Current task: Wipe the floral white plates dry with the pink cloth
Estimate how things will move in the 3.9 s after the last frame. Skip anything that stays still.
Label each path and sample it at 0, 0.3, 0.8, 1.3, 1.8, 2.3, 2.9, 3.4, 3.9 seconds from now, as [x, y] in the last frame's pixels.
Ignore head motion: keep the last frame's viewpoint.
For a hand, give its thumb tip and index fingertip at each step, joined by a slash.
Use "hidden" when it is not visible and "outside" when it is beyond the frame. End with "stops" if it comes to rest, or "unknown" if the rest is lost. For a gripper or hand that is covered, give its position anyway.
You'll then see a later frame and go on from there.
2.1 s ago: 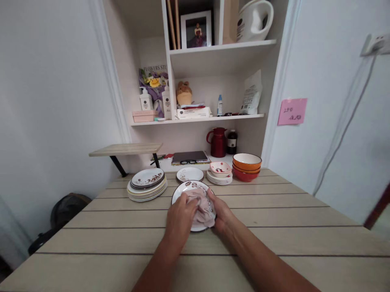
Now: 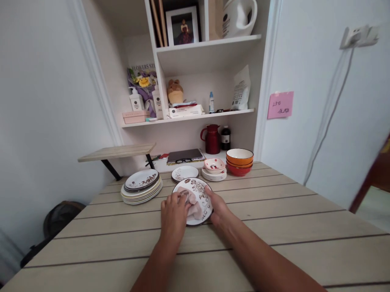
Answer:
white floral plate with dark rim: [192, 202] [190, 204] [193, 199] [182, 214] [194, 201] [182, 216] [189, 208] [192, 204] [195, 199]
pink cloth: [190, 204] [187, 203] [189, 200] [189, 203] [190, 204] [189, 205] [186, 202] [193, 203] [197, 199]
left hand: [186, 205]/[187, 199] [181, 202]/[183, 193] [186, 201]/[186, 193] [184, 201]/[189, 193] [186, 205]/[189, 198] [185, 203]/[189, 196] [182, 203]/[184, 195] [191, 205]/[185, 184] [193, 211]/[192, 195]
right hand: [203, 188]/[194, 190] [200, 188]/[191, 192] [204, 187]/[195, 187] [191, 193]/[184, 196] [204, 187]/[196, 190] [191, 194]/[185, 198] [198, 192]/[190, 195] [201, 189]/[192, 192] [206, 186]/[196, 188]

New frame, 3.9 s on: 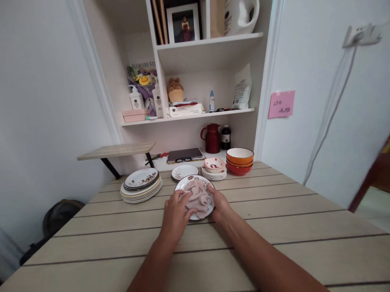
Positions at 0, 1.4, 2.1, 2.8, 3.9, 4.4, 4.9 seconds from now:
white floral plate with dark rim: [194, 198] [188, 207] [192, 203] [192, 203] [187, 208] [195, 197] [189, 204]
pink cloth: [197, 198] [185, 193] [194, 203] [190, 194] [193, 200] [197, 201] [192, 195]
left hand: [192, 210]/[192, 194] [182, 200]/[180, 197] [192, 208]/[192, 205] [188, 205]/[189, 191] [188, 206]/[196, 195] [193, 206]/[198, 198] [188, 202]/[191, 190]
right hand: [206, 185]/[195, 187] [197, 190]/[189, 193] [201, 188]/[192, 191] [201, 188]/[192, 191] [197, 188]/[189, 192] [206, 184]/[197, 186] [200, 186]/[191, 191]

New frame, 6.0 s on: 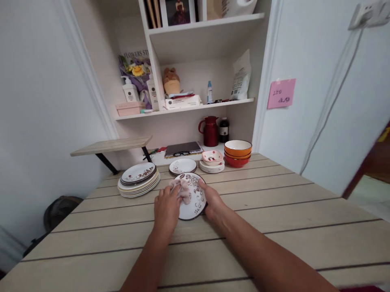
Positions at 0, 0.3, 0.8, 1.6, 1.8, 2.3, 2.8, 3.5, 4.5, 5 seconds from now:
white floral plate with dark rim: [188, 196] [191, 192] [191, 192] [187, 193] [189, 191] [193, 187] [195, 186] [195, 184] [194, 185] [188, 190]
pink cloth: [182, 191] [189, 196] [186, 194] [179, 191] [179, 190] [183, 188] [187, 189] [190, 188] [194, 192] [185, 185]
left hand: [179, 199]/[180, 186] [185, 203]/[188, 191] [183, 201]/[183, 190] [175, 199]/[177, 187] [175, 197]/[178, 187] [178, 195]/[183, 184] [181, 196]/[186, 186] [192, 198]/[197, 186] [192, 198]/[196, 190] [183, 191]/[185, 181]
right hand: [198, 181]/[190, 185] [201, 181]/[194, 182] [200, 181]/[194, 182] [197, 182]/[191, 183] [197, 181]/[192, 181] [201, 178]/[194, 177] [204, 178]/[197, 177] [206, 175]/[195, 175] [205, 175]/[195, 176] [199, 177]/[190, 178]

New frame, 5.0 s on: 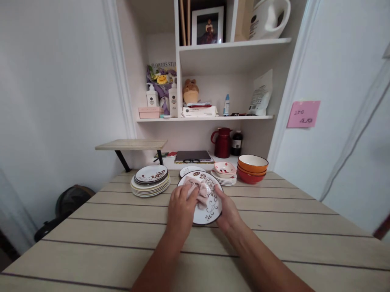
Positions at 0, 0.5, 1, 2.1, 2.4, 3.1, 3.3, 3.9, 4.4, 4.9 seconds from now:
white floral plate with dark rim: [200, 198] [196, 199] [205, 194] [196, 201] [195, 206] [194, 207] [195, 208] [195, 207] [201, 199] [205, 194]
pink cloth: [197, 192] [207, 201] [201, 195] [209, 201] [192, 192] [199, 196] [192, 192] [207, 203] [206, 198] [210, 195]
left hand: [195, 198]/[199, 189] [205, 205]/[211, 197] [200, 202]/[205, 193] [206, 207]/[213, 199] [190, 196]/[191, 187] [195, 199]/[197, 190] [189, 197]/[190, 187] [204, 210]/[209, 199] [195, 200]/[189, 179] [170, 186]/[160, 180]
right hand: [212, 186]/[203, 186] [210, 187]/[201, 190] [217, 185]/[206, 184] [209, 188]/[200, 191] [205, 191]/[197, 191] [204, 192]/[196, 194] [205, 193]/[196, 195] [206, 191]/[197, 193] [212, 188]/[200, 188] [216, 185]/[206, 184]

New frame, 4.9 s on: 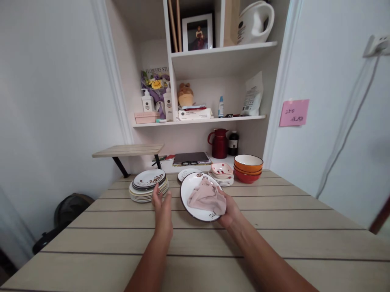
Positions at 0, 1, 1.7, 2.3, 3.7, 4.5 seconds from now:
white floral plate with dark rim: [203, 196] [203, 218] [195, 211] [189, 208] [200, 217] [204, 224]
pink cloth: [207, 197] [207, 218] [192, 212] [188, 210] [196, 209] [199, 219]
left hand: [167, 190]/[158, 185] [191, 205]/[197, 204] [183, 200]/[190, 197] [176, 199]/[188, 197] [186, 201]/[196, 201] [189, 203]/[200, 205]
right hand: [213, 187]/[203, 186] [208, 190]/[208, 188] [194, 218]/[185, 197] [200, 216]/[190, 208] [209, 209]/[200, 204] [211, 214]/[201, 212]

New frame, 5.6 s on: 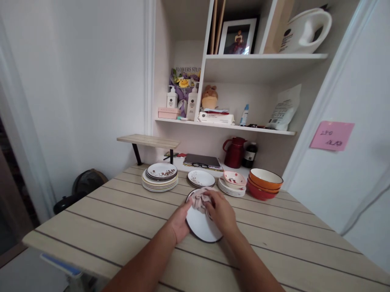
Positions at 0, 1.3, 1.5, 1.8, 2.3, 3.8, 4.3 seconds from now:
pink cloth: [202, 200] [202, 202] [207, 209] [194, 218] [205, 221] [194, 217] [207, 216]
right hand: [208, 203]/[205, 195] [206, 207]/[200, 200] [217, 213]/[212, 206] [202, 222]/[197, 215] [215, 227]/[209, 220] [203, 220]/[195, 214] [217, 219]/[211, 213]

